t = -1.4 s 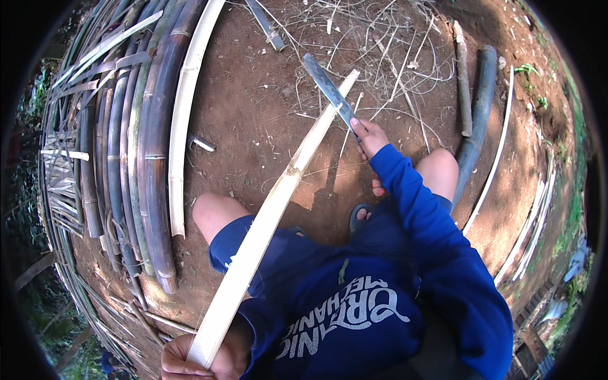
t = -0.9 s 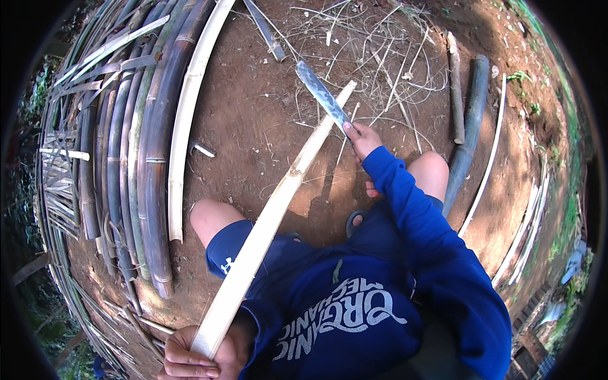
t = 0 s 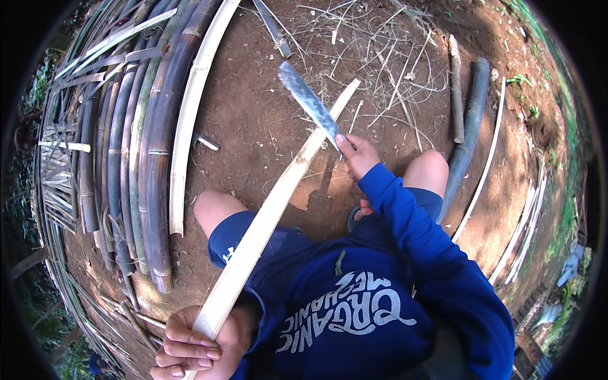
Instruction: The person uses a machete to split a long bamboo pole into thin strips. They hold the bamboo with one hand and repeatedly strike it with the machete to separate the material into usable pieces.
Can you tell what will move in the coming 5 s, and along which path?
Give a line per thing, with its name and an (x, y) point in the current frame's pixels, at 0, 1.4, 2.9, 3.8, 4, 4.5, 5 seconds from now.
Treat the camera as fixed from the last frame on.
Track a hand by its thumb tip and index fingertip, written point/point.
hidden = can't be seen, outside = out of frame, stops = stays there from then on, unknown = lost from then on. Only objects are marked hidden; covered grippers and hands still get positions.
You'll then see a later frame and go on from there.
long pale bamboo strip: (287, 183) (281, 218) (77, 215) (237, 149) (232, 178) (241, 188) (244, 196)
machete: (319, 114) (293, 159) (380, 44) (352, 68) (338, 74) (335, 82) (313, 94)
left hand: outside/(185, 377) outside/(207, 379) (55, 284)/(47, 216) (135, 260)/(145, 246) (150, 292)/(156, 258) (163, 283)/(175, 265) (173, 296)/(181, 277)
right hand: (337, 138)/(334, 148) (326, 183)/(324, 193) (388, 68)/(376, 78) (355, 83)/(354, 86) (347, 88)/(345, 92) (345, 96)/(347, 101) (326, 116)/(326, 119)

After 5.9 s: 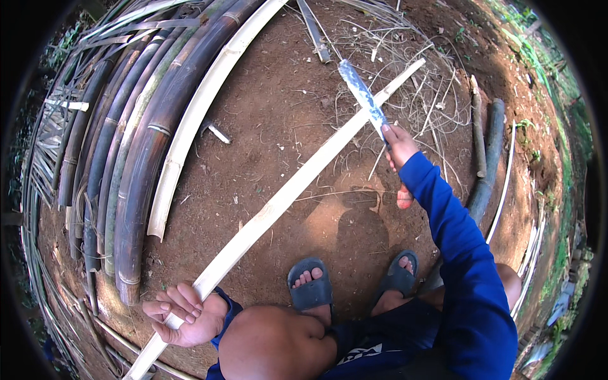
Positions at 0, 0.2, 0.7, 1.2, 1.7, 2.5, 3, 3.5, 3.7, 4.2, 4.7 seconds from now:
long pale bamboo strip: (280, 201) (288, 200) (288, 212) (277, 221) (285, 218) (285, 217) (276, 226) (278, 224) (279, 219) (277, 219) (265, 224)
machete: (369, 103) (352, 114) (324, 139) (329, 139) (376, 109) (354, 108) (344, 117) (362, 119) (321, 145) (336, 137) (291, 174)
left hand: (147, 323)/(165, 313) (156, 323)/(173, 313) (170, 343)/(181, 327) (176, 334)/(188, 313) (179, 335)/(190, 316) (179, 330)/(190, 313) (176, 331)/(186, 314) (187, 318)/(196, 301) (187, 316)/(197, 297) (191, 304)/(205, 283) (180, 306)/(189, 296)
right hand: (384, 126)/(377, 131) (374, 140)/(367, 147) (358, 162)/(354, 167) (357, 170)/(354, 176) (388, 132)/(385, 135) (370, 132)/(373, 155) (365, 139)/(368, 163) (371, 146)/(373, 170) (346, 169)/(348, 190) (349, 168)/(350, 185) (319, 209)/(321, 225)

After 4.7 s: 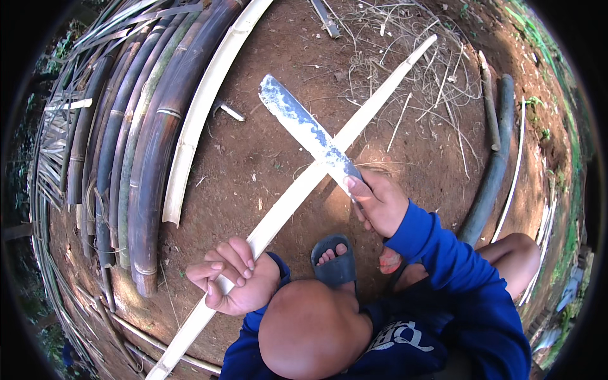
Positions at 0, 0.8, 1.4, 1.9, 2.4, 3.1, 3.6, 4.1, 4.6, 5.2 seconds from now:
long pale bamboo strip: (298, 191) (268, 204) (280, 203) (338, 138) (350, 121) (360, 122) (362, 113) stops
machete: (318, 142) (373, 94) (391, 82) (423, 31) (387, 87) (361, 104) (344, 122) (380, 91) (341, 124) (338, 130)
left hand: (207, 288)/(217, 276) (214, 241)/(225, 211) (170, 349)/(149, 346) (259, 288)/(255, 293) (266, 275)/(259, 270) (275, 268)/(268, 262) (282, 259)/(275, 252) (289, 257)/(282, 250) (287, 258)/(282, 253) (292, 240)/(289, 235)
right hand: (350, 176)/(351, 193) (361, 113)/(364, 118) (372, 95)/(379, 97) (424, 40)/(418, 56) (401, 103)/(396, 111) (382, 121)/(380, 133) (370, 137)/(375, 147) (394, 111)/(391, 123) (369, 140)/(371, 153) (361, 153)/(362, 159)

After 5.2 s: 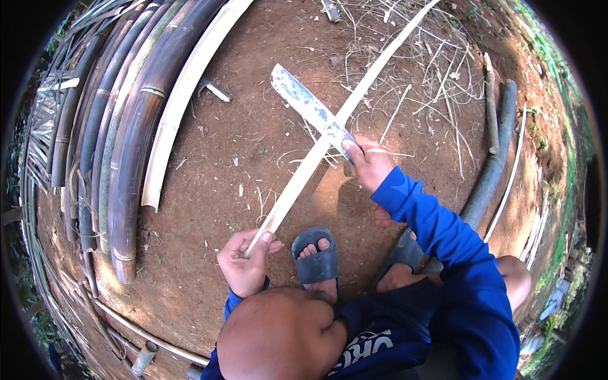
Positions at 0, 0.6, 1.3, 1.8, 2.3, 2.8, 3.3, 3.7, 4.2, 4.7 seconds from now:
long pale bamboo strip: (353, 100) (357, 96) (351, 96) (361, 98) (367, 95) (369, 96) (367, 102) (366, 96) (359, 102) (359, 107)
machete: (321, 117) (344, 101) (339, 103) (349, 106) (347, 112) (352, 109) (337, 126) (317, 137) stops
left hand: (265, 235)/(263, 229) (267, 228)/(267, 221) (245, 185)/(277, 185) (272, 189)/(289, 188) (286, 194)/(293, 190) (286, 194)/(296, 190) (289, 192)/(300, 190) (283, 182)/(299, 181) (243, 184)/(298, 179) (249, 185)/(304, 180)
right hand: (345, 142)/(346, 149) (361, 133)/(360, 142) (357, 135)/(355, 143) (366, 140)/(362, 150) (361, 148)/(358, 161) (367, 141)/(364, 154) (360, 155)/(355, 167) (346, 172)/(343, 177) (333, 183)/(334, 188) (335, 183)/(337, 193)

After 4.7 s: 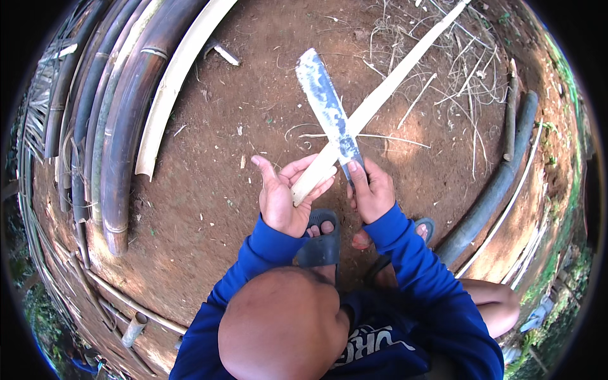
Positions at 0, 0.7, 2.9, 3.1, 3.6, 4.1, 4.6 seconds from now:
long pale bamboo strip: (386, 88) (383, 93) (378, 84) (377, 87) (376, 80) (375, 88) (374, 88)
machete: (332, 118) (294, 161) (342, 95) (336, 99) (318, 121) (304, 139) (294, 148)
left hand: (254, 160)/(315, 159) (262, 158)/(318, 158) (249, 156)/(297, 143) (242, 164)/(292, 147) (233, 170)/(284, 147) (234, 170)/(277, 147) (231, 176)/(274, 149)
right hand: (349, 167)/(349, 177) (324, 197)/(328, 201) (361, 125)/(368, 141) (361, 128)/(366, 139) (347, 151)/(354, 163) (335, 174)/(345, 182) (328, 182)/(340, 190)

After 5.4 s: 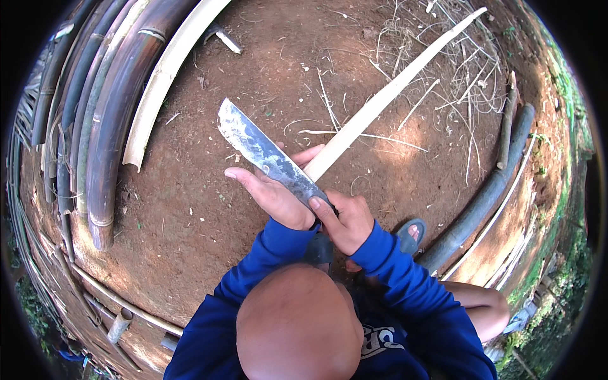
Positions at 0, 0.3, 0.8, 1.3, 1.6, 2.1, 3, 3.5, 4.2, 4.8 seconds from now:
long pale bamboo strip: (389, 91) (389, 93) (384, 96) (387, 97) (385, 100) (385, 101) (410, 97) (450, 110) (442, 122) (443, 122)
machete: (277, 165) (335, 112) (301, 141) (300, 150) (317, 138) (288, 162) (451, 97) (365, 163) (372, 168) (425, 127)
left hand: (223, 172)/(279, 140) (244, 150)/(287, 141) (250, 151)/(291, 148) (256, 154)/(294, 155) (256, 155)/(297, 155) (252, 161)/(299, 152) (337, 174)/(341, 187) (390, 187)/(394, 195) (389, 194)/(395, 203) (383, 201)/(386, 208)
right hand: (314, 200)/(324, 209) (352, 162)/(354, 176) (334, 180)/(341, 188) (337, 183)/(339, 187) (343, 176)/(343, 183) (322, 196)/(326, 204) (467, 160)/(470, 144) (399, 200)/(413, 195) (402, 205)/(416, 202) (428, 167)/(435, 173)

